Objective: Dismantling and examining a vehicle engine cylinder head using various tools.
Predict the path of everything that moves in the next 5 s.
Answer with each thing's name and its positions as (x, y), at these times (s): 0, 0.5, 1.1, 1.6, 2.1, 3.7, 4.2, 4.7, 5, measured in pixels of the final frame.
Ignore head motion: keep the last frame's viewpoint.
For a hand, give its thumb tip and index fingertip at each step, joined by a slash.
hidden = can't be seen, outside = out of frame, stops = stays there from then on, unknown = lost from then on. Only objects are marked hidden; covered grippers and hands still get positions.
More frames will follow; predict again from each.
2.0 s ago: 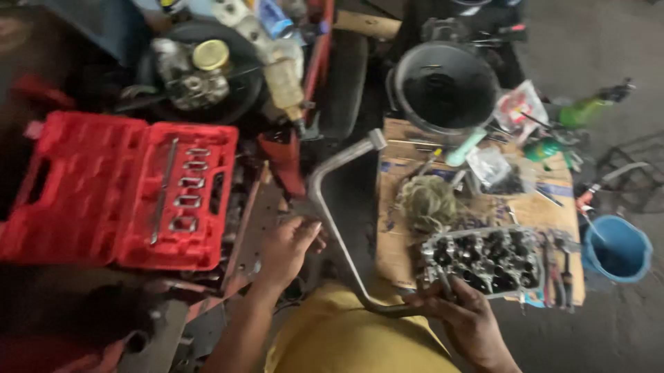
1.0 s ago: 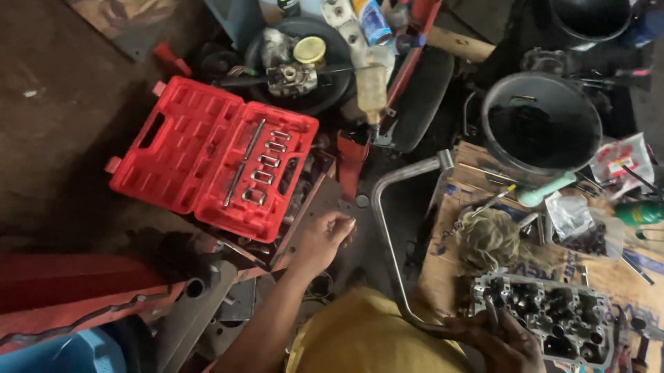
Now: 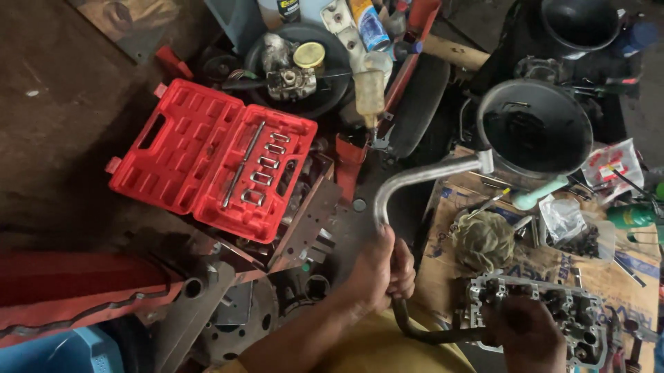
C-shaped steel valve spring compressor frame: (390, 259) (379, 257) (396, 255) (407, 256) (400, 253) (400, 254) (427, 220) (436, 239) (426, 246)
left hand: (381, 225)/(394, 268) (372, 226)/(393, 267) (389, 226)/(407, 273) (408, 229)/(420, 276) (399, 228)/(414, 273) (388, 231)/(406, 271) unknown
right hand: (490, 316)/(505, 310) (496, 315)/(489, 302) (480, 328)/(494, 322) (482, 337)/(499, 331) (499, 327)/(501, 311) (493, 330)/(498, 315) (515, 331)/(519, 315) (530, 344)/(532, 334) (524, 337)/(529, 319)

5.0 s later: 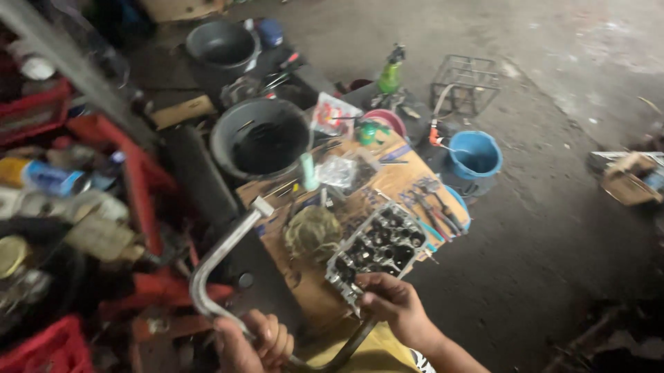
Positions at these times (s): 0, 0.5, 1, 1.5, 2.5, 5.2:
C-shaped steel valve spring compressor frame: (242, 329) (233, 351) (232, 362) (244, 351) (227, 356) (291, 265)
dark threaded screw rod: hidden hidden (356, 291) (321, 297) (268, 319) hidden
left hand: (216, 328)/(264, 339) (203, 350)/(251, 359) (196, 362)/(247, 368) (218, 339)/(264, 349) (195, 371)/(224, 367) (221, 372)/(201, 362)
right hand: (365, 298)/(358, 281) (349, 309)/(345, 299) (346, 303)/(336, 287) (323, 304)/(311, 290) (295, 352)/(291, 347) (330, 319)/(323, 311)

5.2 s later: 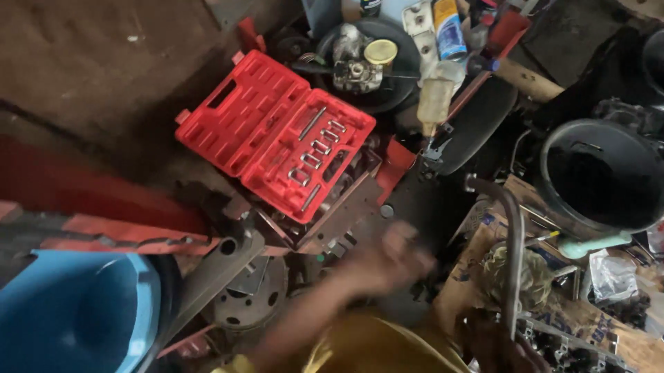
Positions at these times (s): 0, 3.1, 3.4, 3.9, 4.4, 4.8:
C-shaped steel valve spring compressor frame: (513, 280) (530, 286) (528, 283) (529, 286) (533, 273) (545, 253)
dark threaded screw rod: hidden (439, 326) (438, 320) (440, 326) (546, 297) (625, 314)
short chrome pin: (310, 197) (290, 184) (291, 185) (294, 187) stops
left hand: (418, 262)/(408, 237) (279, 182)/(284, 180) (287, 199)/(286, 179) (299, 203)/(286, 176) outside/(473, 334) (460, 308)/(471, 294)
right hand: (478, 340)/(480, 330) (514, 299)/(491, 304) (506, 289)/(490, 301) (514, 297)/(491, 305) (523, 313)/(516, 280) (588, 321)/(590, 298)

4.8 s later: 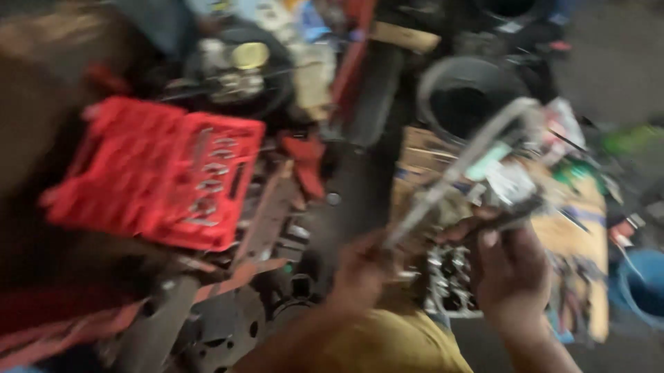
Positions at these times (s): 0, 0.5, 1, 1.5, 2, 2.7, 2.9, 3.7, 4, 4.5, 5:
C-shaped steel valve spring compressor frame: (441, 189) (501, 157) (599, 228) (613, 245) (660, 265) outside outside outside outside outside outside
dark threaded screw rod: (508, 218) (585, 296) outside outside outside outside outside outside outside outside outside
left hand: (396, 264)/(399, 249) (478, 228)/(511, 237) (577, 294)/(607, 304) (587, 308)/(626, 321) (632, 324)/outside (646, 345)/outside (649, 346)/outside outside outside outside outside
right hand: (485, 236)/(480, 215) (584, 306)/(564, 278) outside/(662, 307) outside outside outside outside outside outside/(640, 345) outside/(662, 352) outside

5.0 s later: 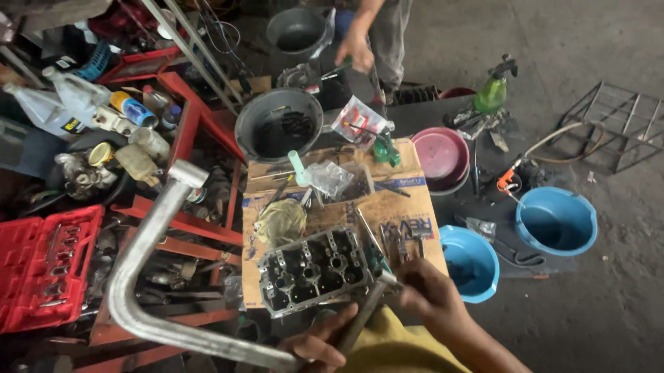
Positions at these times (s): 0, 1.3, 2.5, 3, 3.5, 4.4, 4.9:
C-shaped steel valve spring compressor frame: (207, 342) (205, 324) (196, 355) (198, 353) (193, 365) (202, 364) (201, 363)
dark threaded screw rod: (407, 289) (409, 268) (397, 283) (410, 290) (398, 284) (397, 286) (403, 283)
left hand: (336, 363)/(340, 364) (322, 353)/(314, 345) outside outside outside (343, 372)/outside (343, 367)/(335, 370)
right hand: (400, 288)/(402, 287) (419, 287)/(422, 274) (404, 286)/(402, 273) (401, 294)/(408, 286) (402, 297)/(394, 278) (391, 299)/(387, 275) (395, 287)/(387, 262)

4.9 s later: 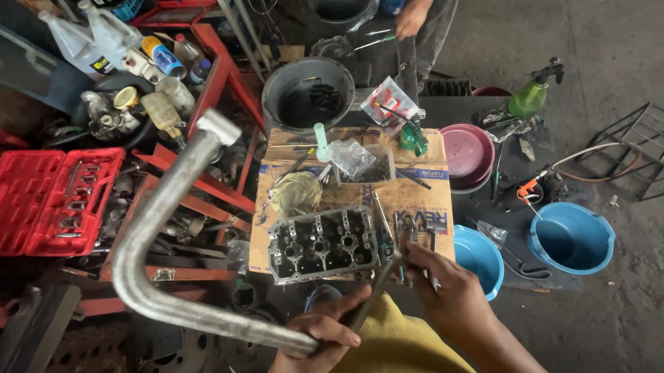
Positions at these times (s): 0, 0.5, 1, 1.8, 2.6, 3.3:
C-shaped steel valve spring compressor frame: (218, 321) (240, 312) (243, 302) (240, 312) (238, 302) (227, 302)
right hand: (414, 277)/(410, 250) (408, 290)/(412, 251) (420, 296)/(421, 261) (417, 290)/(418, 260) (428, 303)/(423, 260) (416, 292)/(427, 260)

